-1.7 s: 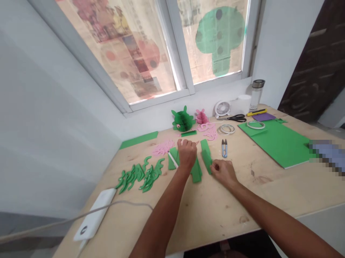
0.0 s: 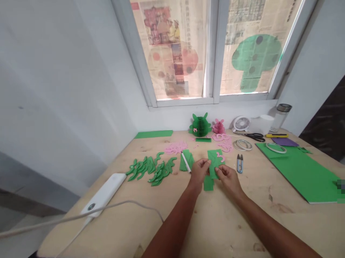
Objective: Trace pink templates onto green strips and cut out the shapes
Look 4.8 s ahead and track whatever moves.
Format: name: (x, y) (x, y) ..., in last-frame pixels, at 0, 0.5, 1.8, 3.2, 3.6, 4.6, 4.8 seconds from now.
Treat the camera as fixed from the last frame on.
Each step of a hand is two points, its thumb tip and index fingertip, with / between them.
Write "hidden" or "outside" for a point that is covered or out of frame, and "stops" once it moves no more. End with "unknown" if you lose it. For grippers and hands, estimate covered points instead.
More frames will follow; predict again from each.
green paper strip with traced outlines: (213, 164) (214, 166) (212, 167) (204, 164) (201, 164) stops
blue thread snips: (240, 164) (240, 164) (240, 164) (240, 162) (242, 161) (218, 167) (222, 166)
left hand: (213, 161)/(211, 167) (212, 165)/(210, 172) (214, 168)/(210, 171) (203, 166)/(201, 170) (201, 165)/(199, 169) stops
right hand: (215, 168)/(219, 177) (215, 172)/(221, 180) (216, 170)/(218, 177) (243, 169)/(243, 162) (247, 170)/(245, 167) (223, 164)/(217, 167) (223, 165)/(217, 165)

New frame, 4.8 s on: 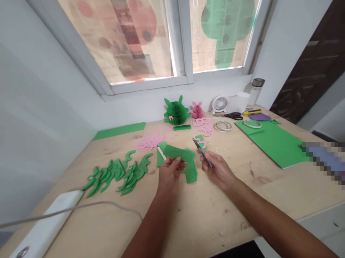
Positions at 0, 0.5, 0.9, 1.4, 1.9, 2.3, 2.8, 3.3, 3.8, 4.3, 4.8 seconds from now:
green paper strip with traced outlines: (178, 153) (174, 155) (171, 155) (172, 156) (175, 157) (177, 157) (177, 157) (178, 157) (178, 157) (178, 159) (177, 160)
blue thread snips: (203, 153) (203, 156) (198, 164) (196, 169) stops
left hand: (182, 158)/(176, 161) (180, 157)/(178, 159) (178, 155)/(178, 158) (178, 155)/(179, 158) (182, 157)/(182, 159) (183, 158)/(184, 159) stops
right hand: (204, 153)/(198, 153) (204, 153)/(198, 157) (199, 158)/(196, 163) (196, 161)/(193, 166) (194, 162)/(192, 169) stops

